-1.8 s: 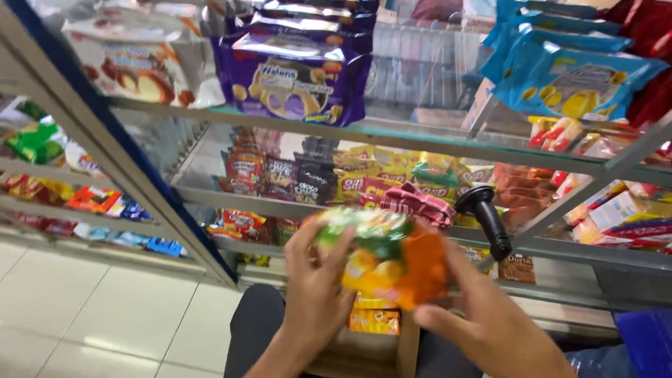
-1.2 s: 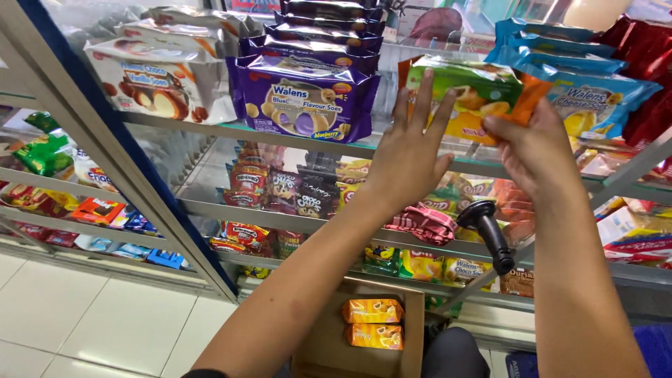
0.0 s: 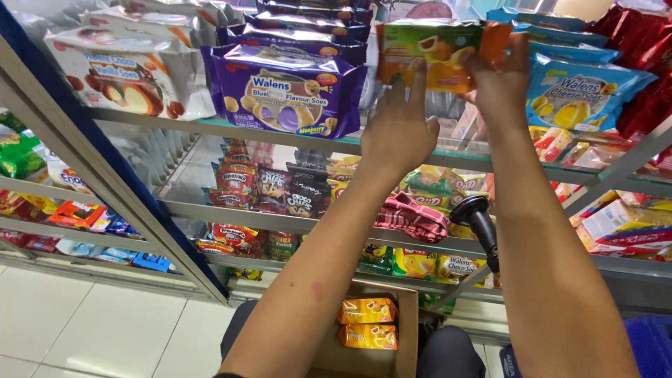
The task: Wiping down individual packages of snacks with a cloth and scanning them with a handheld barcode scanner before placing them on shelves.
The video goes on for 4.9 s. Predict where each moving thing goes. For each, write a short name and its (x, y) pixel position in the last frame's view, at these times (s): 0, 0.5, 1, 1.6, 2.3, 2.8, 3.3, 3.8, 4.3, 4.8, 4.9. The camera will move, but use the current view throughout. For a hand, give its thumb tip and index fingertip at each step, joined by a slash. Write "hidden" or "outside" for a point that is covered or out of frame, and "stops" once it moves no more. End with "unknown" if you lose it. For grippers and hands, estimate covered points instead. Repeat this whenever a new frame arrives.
orange and green Walens snack pack: (441, 57) (447, 44) (402, 33) (427, 39) (407, 56) (416, 56) (420, 56) (421, 55) (418, 54) (396, 73) (396, 73)
left hand: (435, 122)/(418, 60) (446, 96)/(378, 32) (416, 110)/(390, 79) (423, 119)/(420, 89) (427, 117)/(412, 91) (426, 117)/(409, 96) (427, 118)/(409, 97) (427, 117)/(406, 102) (426, 117)/(405, 104) (369, 250)/(380, 242) (348, 286)/(358, 279)
right hand: (458, 59)/(485, 39) (452, 46)/outside (417, 71)/(436, 11) (433, 60)/(472, 39) (420, 61)/(430, 29) (447, 60)/(475, 19) (464, 57)/(480, 32) (455, 62)/(462, 58) (456, 59)/(463, 62) (452, 232)/(451, 224) (415, 272)/(408, 268)

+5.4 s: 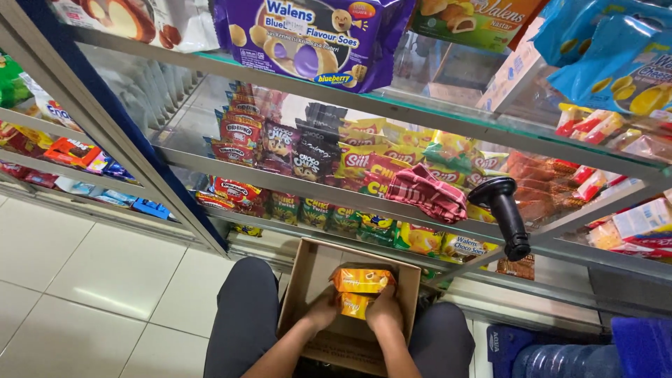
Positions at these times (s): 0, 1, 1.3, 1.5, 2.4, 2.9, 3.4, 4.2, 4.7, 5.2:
orange and green Walens snack pack: (356, 305) (354, 311) (362, 293) (369, 302) (377, 315) (338, 278) (341, 286) (350, 287) (373, 282) (368, 257)
orange and green Walens snack pack: (363, 280) (361, 278) hidden hidden hidden (374, 318) (374, 318) hidden hidden hidden
red checkered cloth: (426, 192) (426, 192) (426, 192) (426, 192) (426, 192) (428, 190) (432, 182) (370, 302) (365, 343) (360, 320)
left hand: (344, 300)/(343, 292) (334, 299)/(334, 289) (336, 288)/(326, 282) (333, 288)/(328, 282) (306, 291)/(327, 283) (275, 275)/(295, 262) (272, 285)/(297, 267) (325, 304)/(333, 270) (344, 309)/(349, 277) (315, 321)/(333, 302)
right hand: (373, 303)/(393, 282) (364, 331)/(388, 291) (382, 312)/(391, 284) (410, 303)/(413, 286) (445, 287)/(428, 282) (432, 188)/(447, 165) (441, 197)/(435, 163) (368, 301)/(381, 266) (368, 343)/(390, 306) (390, 330)/(399, 303)

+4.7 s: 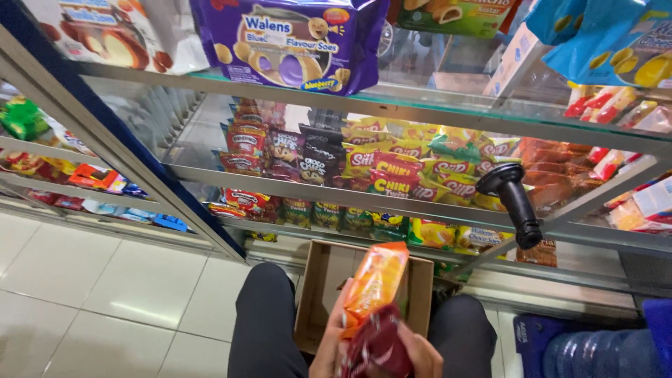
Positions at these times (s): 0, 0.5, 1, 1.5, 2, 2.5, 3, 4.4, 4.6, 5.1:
orange and green Walens snack pack: (376, 286) (369, 261) (359, 259) (369, 274) (358, 277) (388, 287) (360, 323) (360, 309) (372, 323) (377, 320)
red checkered cloth: (376, 344) (369, 323) (402, 263) (418, 262) (420, 312) (454, 294) (398, 352) (385, 338) (415, 343) (390, 359)
left hand: (348, 315)/(352, 281) (318, 328)/(336, 307) (313, 302)/(333, 285) (322, 298)/(343, 285) (303, 292)/(332, 273) (337, 326)/(339, 290) (346, 323)/(355, 283) (353, 307)/(365, 283) (357, 319)/(370, 290) (349, 298)/(355, 272)
right hand: (374, 347)/(395, 308) (390, 336)/(397, 309) (396, 281)/(424, 228) (396, 294)/(422, 252) (393, 326)/(410, 307) (403, 319)/(416, 293) (381, 360)/(386, 347) (443, 325)/(433, 291) (457, 315)/(446, 286) (396, 350)/(395, 318)

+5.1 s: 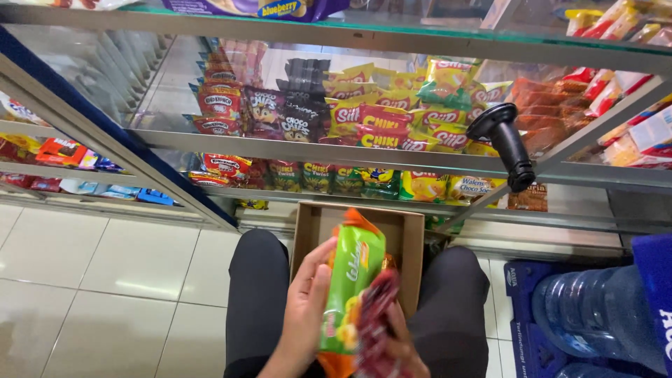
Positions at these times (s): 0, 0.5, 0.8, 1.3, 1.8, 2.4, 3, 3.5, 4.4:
orange and green Walens snack pack: (354, 291) (338, 278) (328, 297) (339, 279) (346, 283) (359, 306) (332, 279) (378, 270) (358, 275)
red checkered cloth: (378, 325) (330, 341) (354, 320) (356, 336) (402, 312) (423, 276) (375, 338) (383, 308) (407, 279)
left hand: (322, 272)/(329, 244) (317, 297)/(352, 288) (308, 283)/(342, 275) (318, 269)/(348, 263) (321, 263)/(341, 244) (334, 284)/(351, 252) (321, 277)/(318, 230) (362, 310)/(358, 251) (349, 309)/(348, 264)
right hand: (380, 317)/(379, 287) (357, 348)/(370, 346) (368, 320)/(382, 297) (352, 340)/(369, 300) (382, 328)/(386, 311) (407, 289)/(406, 276) (383, 331)/(379, 312) (381, 314)/(390, 281) (408, 298)/(411, 276)

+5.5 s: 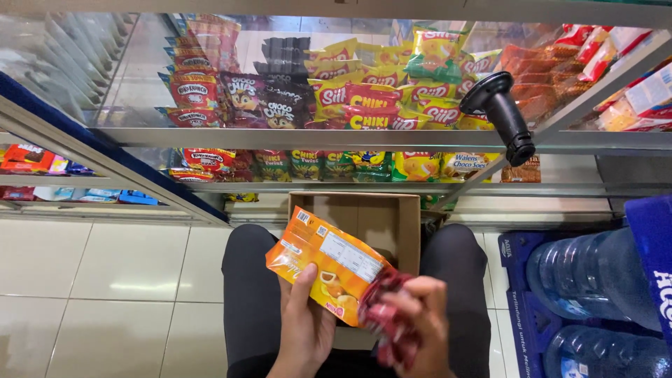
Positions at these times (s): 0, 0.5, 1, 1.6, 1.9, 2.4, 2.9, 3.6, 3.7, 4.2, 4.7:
orange and green Walens snack pack: (328, 267) (344, 264) (358, 293) (339, 289) (345, 288) (346, 294) (342, 292) (341, 281) (343, 290) (350, 288) (336, 313)
red checkered cloth: (388, 317) (397, 309) (396, 284) (378, 294) (367, 327) (371, 341) (375, 336) (409, 310) (412, 312) (377, 321) (407, 283)
left hand: (308, 267)/(304, 242) (308, 299)/(309, 244) (352, 311)/(347, 250) (319, 270)/(323, 237) (329, 279)/(324, 228) (338, 292)/(330, 233) (336, 299)/(324, 238) (320, 305)/(304, 235) (319, 314)/(317, 245) (315, 282)/(336, 242) (330, 320)/(347, 259)
right hand: (375, 319)/(381, 296) (377, 317)/(385, 285) (375, 302)/(377, 275) (363, 314)/(364, 290) (363, 340)/(366, 310) (359, 350)/(365, 326) (384, 352)/(375, 325) (389, 326)/(390, 298) (391, 321)/(392, 295) (360, 344)/(363, 314) (406, 280)/(404, 266)

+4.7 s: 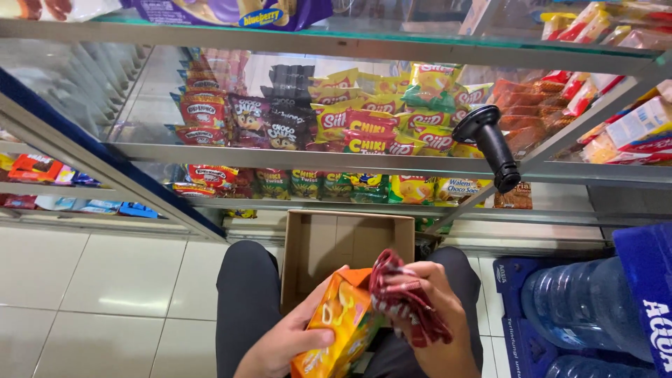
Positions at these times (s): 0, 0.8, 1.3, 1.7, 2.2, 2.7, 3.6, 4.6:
orange and green Walens snack pack: (338, 325) (346, 318) (357, 296) (327, 278) (327, 275) (308, 277) (307, 275) (338, 263)
red checkered cloth: (407, 298) (416, 295) (418, 277) (404, 309) (376, 326) (381, 318) (366, 348) (441, 291)
left hand: (332, 332)/(350, 273) (339, 345)/(357, 285) (332, 335)/(371, 292) (332, 290)/(314, 240) (309, 272)/(336, 264) (305, 291)/(303, 259) (312, 287)/(296, 253) (345, 289)/(337, 261)
right hand: (406, 295)/(405, 281) (399, 297)/(394, 281) (413, 289)/(409, 264) (393, 319)/(389, 306) (367, 341)/(366, 310) (374, 329)/(372, 312) (364, 351)/(368, 319) (430, 293)/(429, 268)

